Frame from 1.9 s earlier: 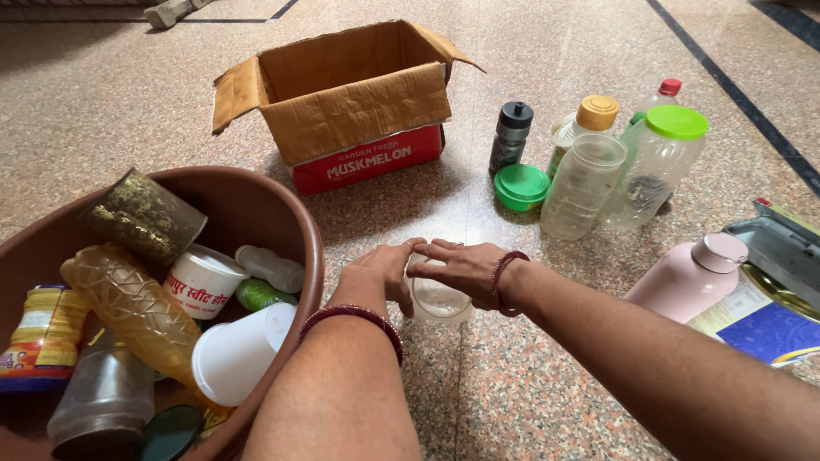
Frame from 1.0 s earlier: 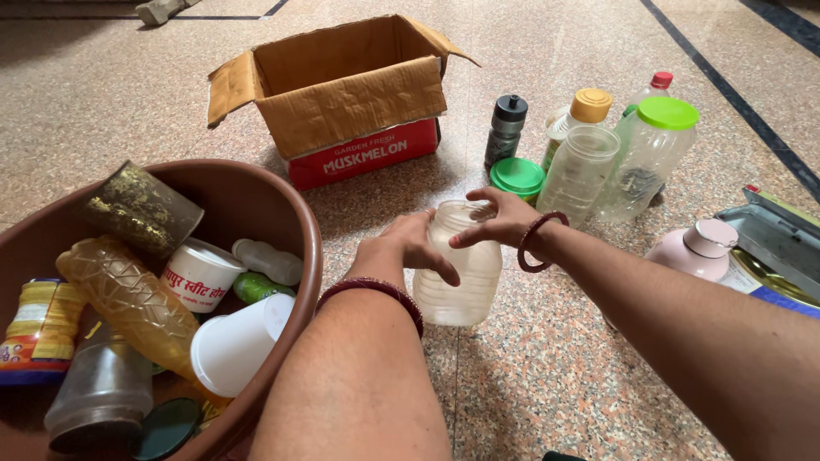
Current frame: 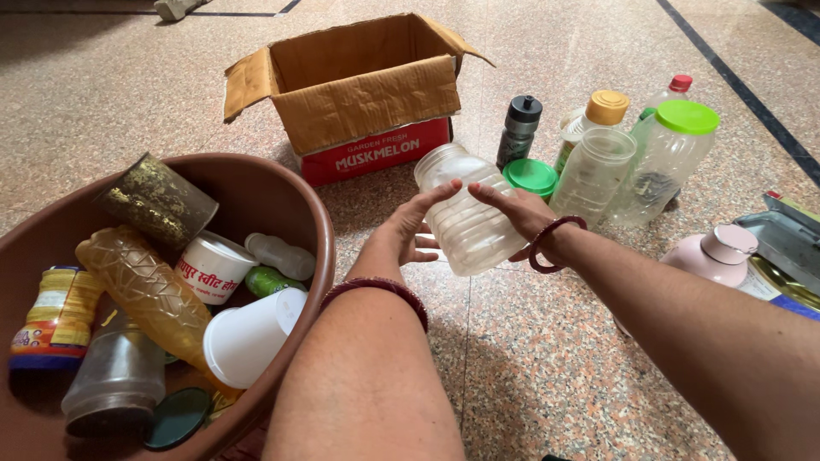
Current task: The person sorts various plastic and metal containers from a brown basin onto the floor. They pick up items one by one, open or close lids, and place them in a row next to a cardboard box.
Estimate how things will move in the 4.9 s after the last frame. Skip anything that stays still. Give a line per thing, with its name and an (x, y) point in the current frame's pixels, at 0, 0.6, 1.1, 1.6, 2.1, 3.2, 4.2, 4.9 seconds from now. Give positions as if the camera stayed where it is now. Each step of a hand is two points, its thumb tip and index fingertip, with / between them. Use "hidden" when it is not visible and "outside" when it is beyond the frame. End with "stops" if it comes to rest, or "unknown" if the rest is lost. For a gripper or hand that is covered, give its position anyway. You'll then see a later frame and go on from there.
clear plastic jar with fruit label: (466, 211) (456, 214) (458, 219) (475, 226) (477, 226) (451, 240) (465, 247) (470, 227)
left hand: (454, 185)/(432, 201) (464, 217)/(430, 215) (477, 228)/(405, 200) (496, 245)/(431, 201) (478, 213)/(458, 217) (475, 236)/(410, 207) (486, 217)/(455, 216) (492, 198)/(432, 198)
right hand: (474, 186)/(485, 200) (473, 184)/(485, 211) (441, 205)/(506, 203) (454, 220)/(503, 221) (480, 222)/(486, 220) (470, 190)/(491, 209) (494, 196)/(500, 210) (480, 177)/(497, 198)

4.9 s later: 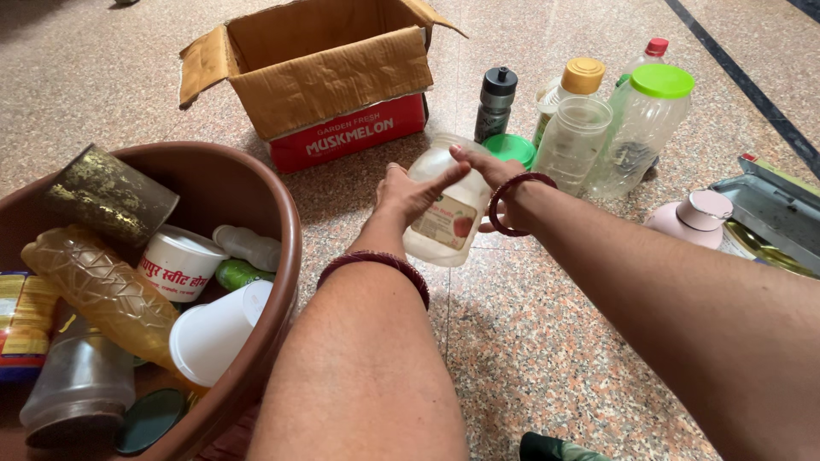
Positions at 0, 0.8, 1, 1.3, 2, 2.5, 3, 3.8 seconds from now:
clear plastic jar with fruit label: (447, 205) (492, 185) (509, 180) (526, 193) (557, 195) (555, 183) (544, 169) (536, 165)
left hand: (467, 173)/(407, 176) (512, 191)/(484, 158) (527, 183)/(479, 147) (544, 198)/(497, 152) (555, 211)/(523, 173) (545, 202)/(514, 164) (530, 180)/(511, 163) (522, 179)/(501, 161)
right hand: (454, 152)/(474, 173) (495, 138)/(517, 143) (515, 141)/(539, 149) (541, 157)/(558, 162) (560, 179)/(580, 177) (558, 175)/(575, 173) (542, 168)/(561, 162) (539, 163)/(553, 147)

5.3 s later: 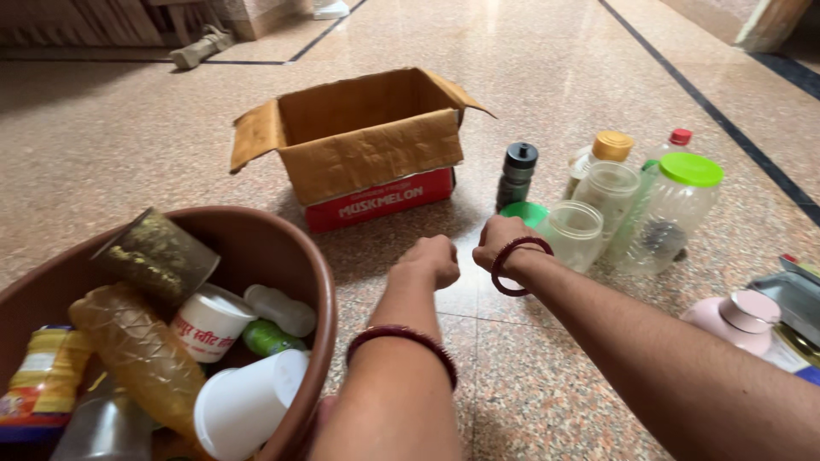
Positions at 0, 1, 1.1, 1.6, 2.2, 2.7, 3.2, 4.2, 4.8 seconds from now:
white plastic tub: (251, 400) (251, 400) (251, 400) (251, 400) (282, 413) (280, 403) (251, 341) (356, 277) (396, 280)
left hand: (445, 270)/(455, 261) (262, 295)/(276, 283) (254, 313)/(268, 297) (247, 375)/(239, 345) (237, 399)/(229, 377) (259, 355)/(245, 346) (249, 269)/(227, 255) (364, 205)/(343, 186) (398, 222)/(384, 195)
right hand: (483, 253)/(481, 251) (292, 272)/(292, 266) (282, 289)/(285, 281) (246, 386)/(268, 344) (247, 436)/(252, 361) (285, 432)/(265, 353) (236, 364)/(254, 274) (330, 294)/(350, 205) (380, 310)/(400, 214)

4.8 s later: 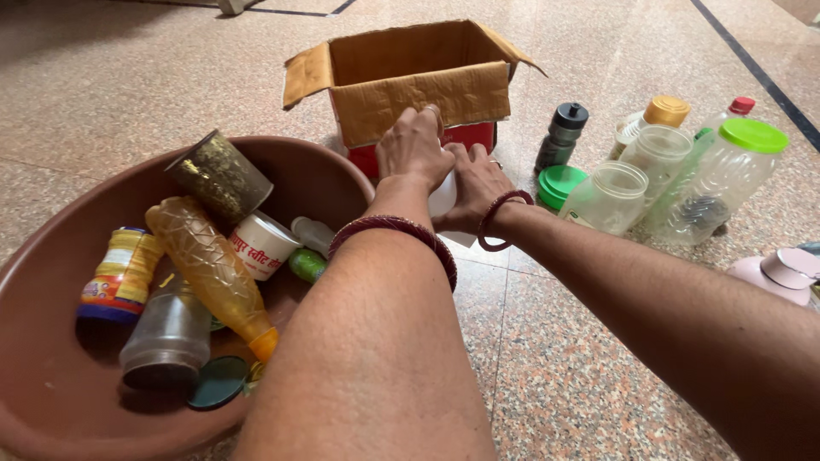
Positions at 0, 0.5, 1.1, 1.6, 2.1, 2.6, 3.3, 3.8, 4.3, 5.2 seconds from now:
white plastic tub: (445, 205) (462, 225) (472, 247) (472, 262) (467, 264) (464, 265) (464, 269) (476, 263) (493, 270) (505, 281)
clear round plastic lid: hidden (450, 215) (466, 236) (466, 254) (461, 259) (458, 259) (459, 263) (454, 258) (460, 239) (471, 223)
left hand: (449, 151)/(436, 125) (472, 197)/(459, 171) (490, 239)/(447, 203) (496, 266)/(447, 221) (488, 272)/(437, 225) (489, 273)/(438, 227) (488, 275)/(437, 230) (492, 256)/(461, 241) (490, 217)/(472, 223) (503, 181)/(492, 218)
right hand: (425, 234)/(451, 146) (463, 252)/(471, 186) (465, 281)/(488, 207) (478, 294)/(487, 233) (479, 296)/(482, 231) (478, 296)/(479, 233) (479, 298)/(480, 234) (477, 299)/(488, 239) (516, 307)/(513, 254) (479, 225)/(482, 198)

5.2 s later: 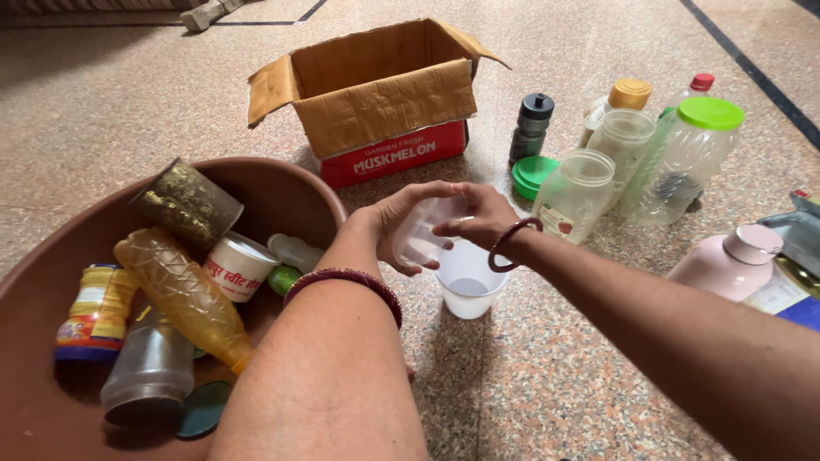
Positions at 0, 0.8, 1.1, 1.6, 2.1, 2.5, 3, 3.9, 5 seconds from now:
white plastic tub: (471, 282) (471, 282) (471, 282) (471, 282) (471, 282) (471, 282) (471, 282) (461, 287) (472, 239)
clear round plastic lid: (428, 230) (436, 230) (432, 223) (422, 224) (424, 240) (409, 239) (426, 282) (437, 312) (432, 291)
left hand: (450, 188)/(451, 223) (427, 230)/(439, 206) (407, 228)/(415, 187) (401, 229)/(414, 194) (406, 227)/(398, 204) (391, 204)/(397, 212) (430, 233)/(408, 246) (434, 276)/(422, 271) (474, 227)/(458, 243)
right hand: (437, 232)/(440, 204) (461, 226)/(455, 212) (452, 249)/(453, 214) (440, 251)/(449, 211) (444, 227)/(443, 218) (430, 244)/(439, 218) (444, 263)/(468, 225) (494, 279)/(486, 252) (508, 193)/(500, 235)

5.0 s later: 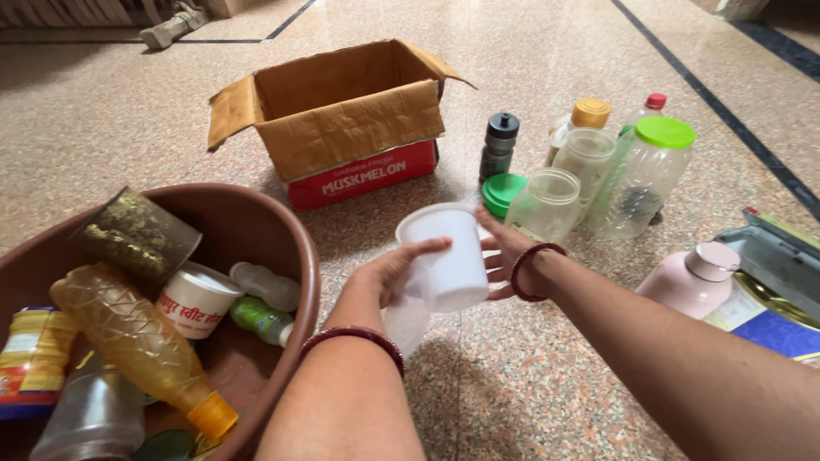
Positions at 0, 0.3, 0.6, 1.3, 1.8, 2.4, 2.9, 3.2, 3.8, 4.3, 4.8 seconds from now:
white plastic tub: (446, 256) (461, 247) (464, 249) (485, 249) (444, 259) (452, 277) (448, 299) (447, 302) stops
clear round plastic lid: (407, 311) (409, 277) (421, 281) (427, 292) (411, 288) (425, 293) (424, 319) (420, 322) (425, 312) (429, 276) (423, 249)
left hand: (447, 246)/(433, 260) (424, 208)/(442, 265) (445, 212)/(449, 253) (476, 257)/(450, 237) (430, 232)/(421, 267) (427, 239)/(422, 271) (430, 253)/(427, 283) (435, 258)/(430, 286) (429, 253)/(406, 273) (386, 211)/(384, 242) (354, 168)/(374, 208)
right hand: (480, 209)/(474, 250) (456, 209)/(454, 251) (453, 222)/(460, 244) (483, 211)/(492, 247) (464, 289)/(464, 232) (482, 257)/(480, 247) (482, 284)/(471, 270) (477, 288)/(466, 269) (449, 278)/(483, 248) (439, 234)/(443, 251) (434, 256)/(445, 294)

